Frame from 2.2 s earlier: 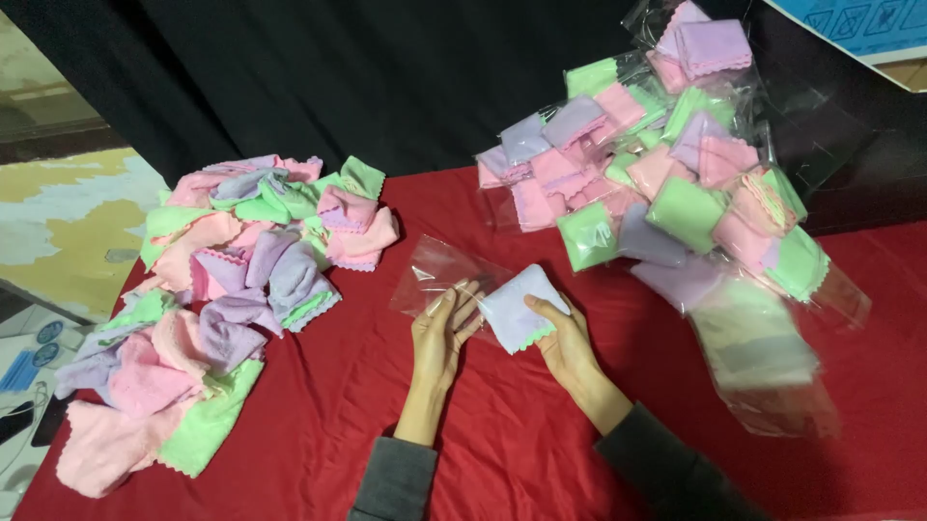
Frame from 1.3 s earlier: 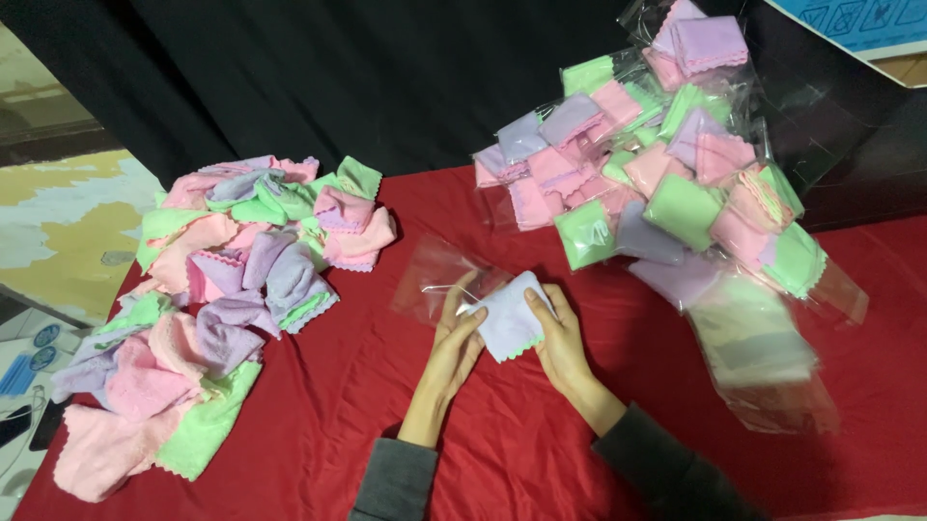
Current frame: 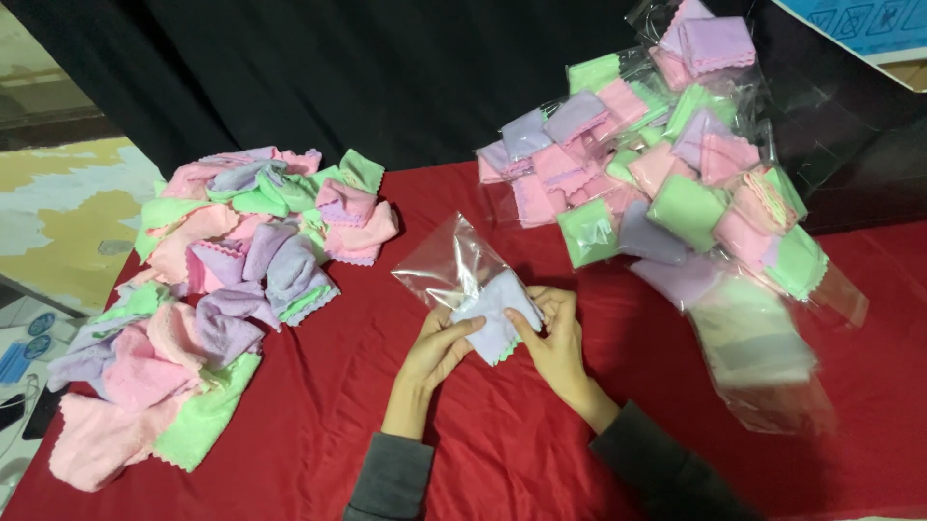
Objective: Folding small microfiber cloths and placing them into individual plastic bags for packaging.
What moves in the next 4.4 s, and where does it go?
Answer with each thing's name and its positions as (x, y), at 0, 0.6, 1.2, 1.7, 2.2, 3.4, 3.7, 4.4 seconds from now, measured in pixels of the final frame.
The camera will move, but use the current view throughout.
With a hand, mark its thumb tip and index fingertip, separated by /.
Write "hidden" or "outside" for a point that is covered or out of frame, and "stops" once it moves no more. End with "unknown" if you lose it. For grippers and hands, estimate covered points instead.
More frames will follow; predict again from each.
lavender cloth with green edge: (495, 316) (495, 298) (462, 309) (466, 305) (454, 309) (458, 306) (461, 305) (477, 308)
clear plastic bag: (452, 271) (470, 261) (439, 272) (449, 270) (429, 277) (453, 305) (456, 302) (481, 309)
left hand: (483, 322)/(481, 291) (427, 310)/(475, 268) (417, 279)/(460, 259) (432, 276)/(474, 269) (382, 279)/(441, 259) (401, 281)/(446, 267) (410, 285)/(454, 262) (458, 310)/(464, 280)
right hand: (509, 314)/(535, 300) (510, 318)/(502, 302) (462, 367)/(452, 332) (476, 347)/(459, 323) (482, 340)/(477, 312) (467, 363)/(459, 319) (458, 374)/(456, 320) (524, 304)/(503, 303)

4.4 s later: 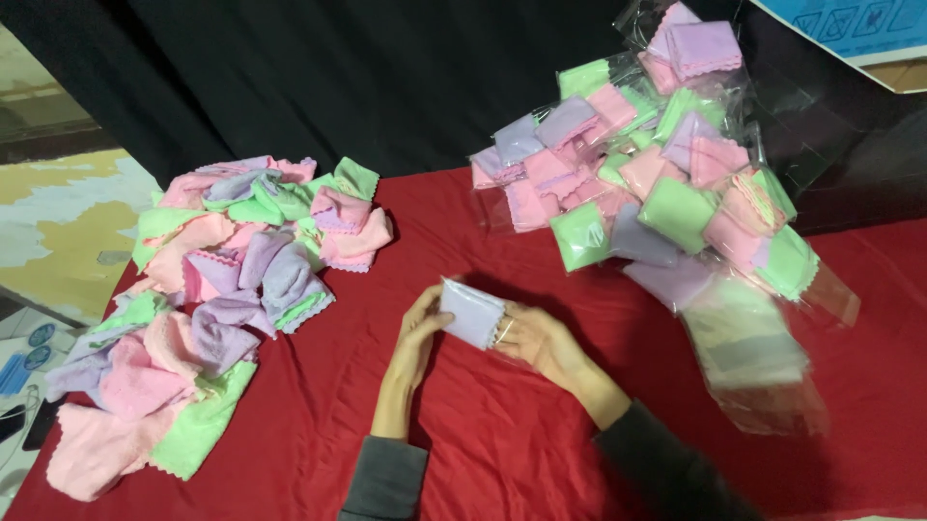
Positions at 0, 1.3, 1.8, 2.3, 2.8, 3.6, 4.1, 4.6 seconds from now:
lavender cloth with green edge: (471, 313) (636, 156) (678, 168) (652, 220) stops
clear plastic bag: (475, 314) (649, 155) (694, 166) (674, 220) stops
green and pink two-sided cloth: (162, 224) (162, 224) (162, 224) (162, 224) (162, 224) (142, 209) (389, 349) (466, 375)
left hand: (452, 315)/(457, 285) (437, 303)/(439, 273) (333, 303)/(332, 283) (275, 314)/(270, 293) (263, 247)/(250, 235) (162, 225)/(163, 205) (350, 323)/(382, 311) (423, 336)/(431, 302)
right hand: (517, 308)/(496, 307) (636, 195)/(629, 201) (705, 190)/(711, 192) (488, 298)/(477, 277) (409, 450)/(385, 421) (412, 447)/(390, 415) (434, 366)/(442, 291) (510, 353)/(497, 351)

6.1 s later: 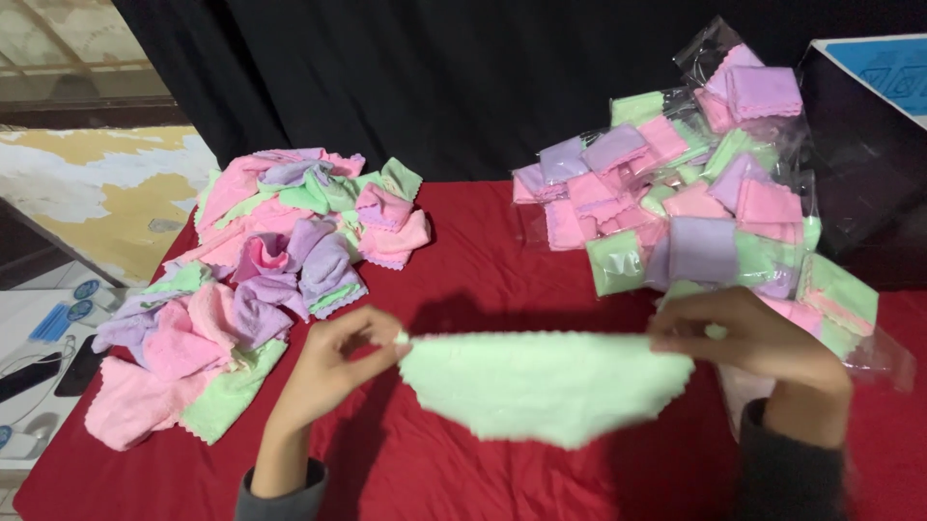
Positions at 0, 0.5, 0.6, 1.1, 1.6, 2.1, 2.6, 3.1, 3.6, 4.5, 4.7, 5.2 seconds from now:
green and pink two-sided cloth: (545, 382) (506, 273) (505, 306) (509, 348) (509, 347) (510, 342) (513, 341) (532, 339) stops
left hand: (405, 348)/(403, 345) (408, 302)/(404, 299) (415, 346)/(413, 345) (414, 363)/(424, 357) (426, 305)/(423, 303) (425, 302)/(427, 293) (431, 299)/(429, 297) (463, 281)/(463, 275) (507, 296)/(512, 286) (509, 356)/(497, 302) (501, 369)/(488, 308) (497, 380)/(481, 311)
right hand: (655, 348)/(657, 354) (606, 295)/(606, 293) (595, 347)/(593, 345) (589, 339)/(590, 334) (573, 298)/(573, 292) (488, 357)/(477, 346) (437, 395)/(416, 384) (485, 386)/(475, 380) (526, 388)/(525, 388) (526, 384)/(522, 382) stops

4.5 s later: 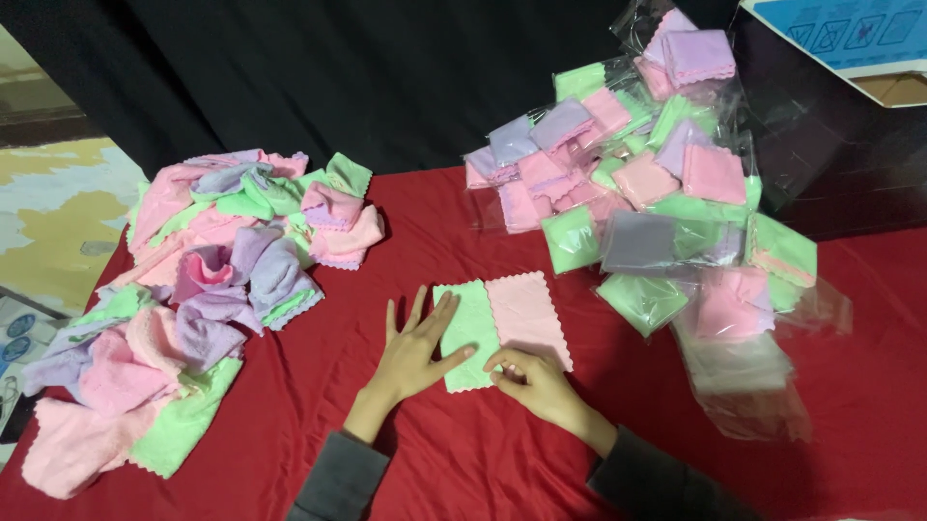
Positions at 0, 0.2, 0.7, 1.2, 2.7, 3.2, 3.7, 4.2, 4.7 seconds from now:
green and pink two-sided cloth: (503, 330) (501, 330) (500, 331) (498, 333) (463, 340) stops
left hand: (471, 351)/(456, 296) (465, 364)/(447, 303) (462, 376)/(440, 307) (573, 442)/(572, 390) (480, 419)/(460, 373) (467, 417)/(455, 385) (446, 370)/(443, 345) (419, 347)/(448, 322) (443, 377)/(459, 345)
right hand: (493, 376)/(488, 375) (490, 378)/(485, 374) (488, 382)/(482, 377) (570, 305)/(563, 294) (445, 318)/(442, 296) (455, 317)/(441, 299) (460, 316)/(443, 298) (519, 334)/(495, 322) (504, 385)/(487, 346)

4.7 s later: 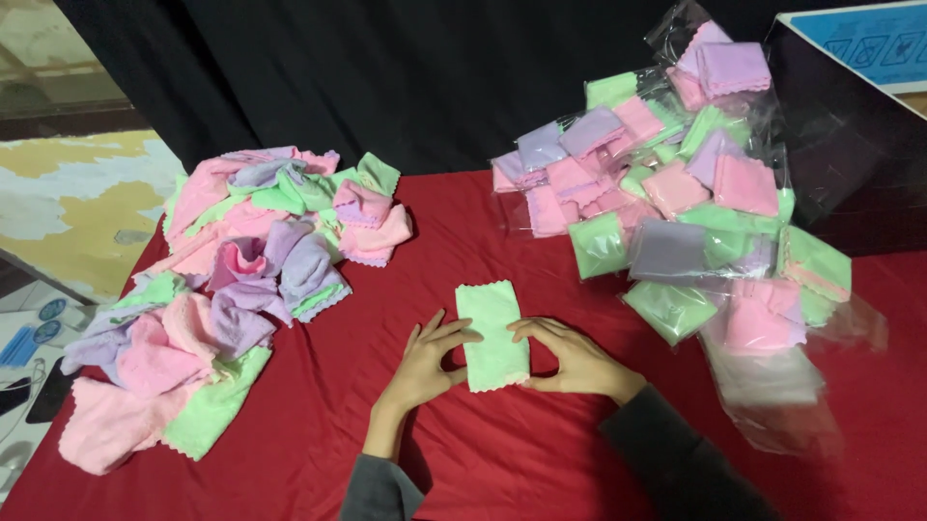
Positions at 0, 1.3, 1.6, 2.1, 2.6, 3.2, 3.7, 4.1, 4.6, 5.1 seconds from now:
stack of clear plastic bags: (765, 378) (765, 378) (765, 378) (765, 378) (765, 378) (765, 378) (765, 378) (765, 378) (765, 378) (751, 358)
bagged green cloth: (671, 310) (671, 310) (671, 310) (671, 310) (671, 310) (657, 305) (628, 251) (626, 258) stops
bagged pink cloth: (763, 317) (763, 317) (763, 317) (763, 317) (763, 317) (741, 298) (692, 261) (703, 261) (718, 287) (718, 287)
bagged green cloth with pink edge: (814, 262) (814, 262) (814, 262) (814, 262) (814, 262) (803, 248) (757, 213) (767, 212) (770, 252) (770, 252)
left hand: (466, 374)/(483, 343) (474, 334)/(459, 352) (474, 333)/(455, 340) (491, 373)/(475, 319) (486, 373)/(476, 319) (483, 359)/(469, 320) stops
right hand: (528, 384)/(512, 344) (517, 324)/(521, 324) (521, 323)/(531, 298) (512, 369)/(506, 308) (565, 327)/(554, 286) (679, 317)/(725, 255) (631, 275)/(673, 220) (650, 276)/(697, 219) (795, 344)/(807, 351) (755, 342)/(784, 363)

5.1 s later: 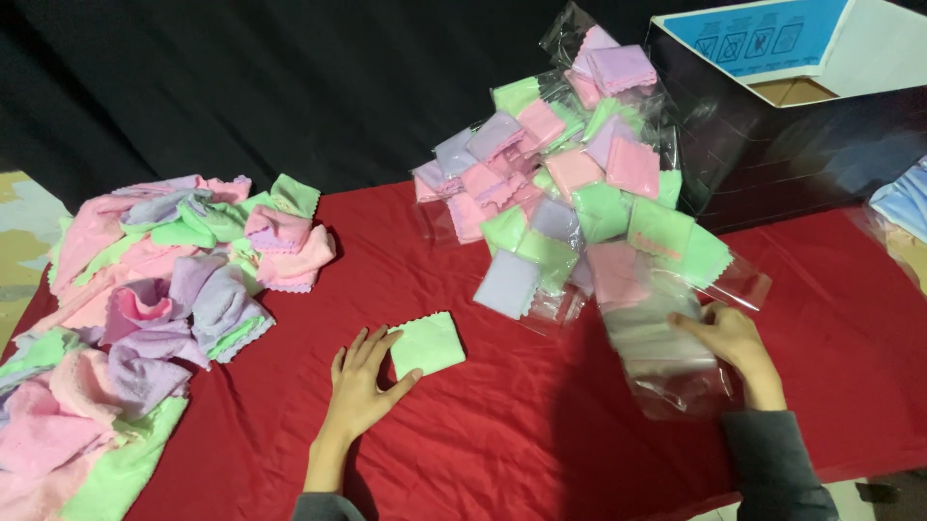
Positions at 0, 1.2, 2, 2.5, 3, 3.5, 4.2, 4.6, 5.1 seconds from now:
stack of clear plastic bags: (660, 333) (756, 237) (443, 189) (369, 210) stops
clear plastic bag: hidden hidden hidden hidden hidden (385, 239) (422, 334) (362, 304) (374, 307)
left hand: (417, 374)/(401, 336) (418, 371)/(401, 334) (421, 371)/(401, 332) (418, 370)/(398, 330) (418, 369)/(399, 331) (381, 338)/(326, 296) (417, 383)/(428, 379) (371, 332)/(380, 326) (380, 334)/(395, 324)
right hand: (670, 316)/(698, 332) (808, 235)/(856, 236) (482, 191)/(498, 175) (411, 196)/(419, 183) (406, 225)/(408, 223) (418, 245)/(418, 257) (458, 303)/(460, 321) (426, 338)/(428, 305) (434, 327)/(425, 324)

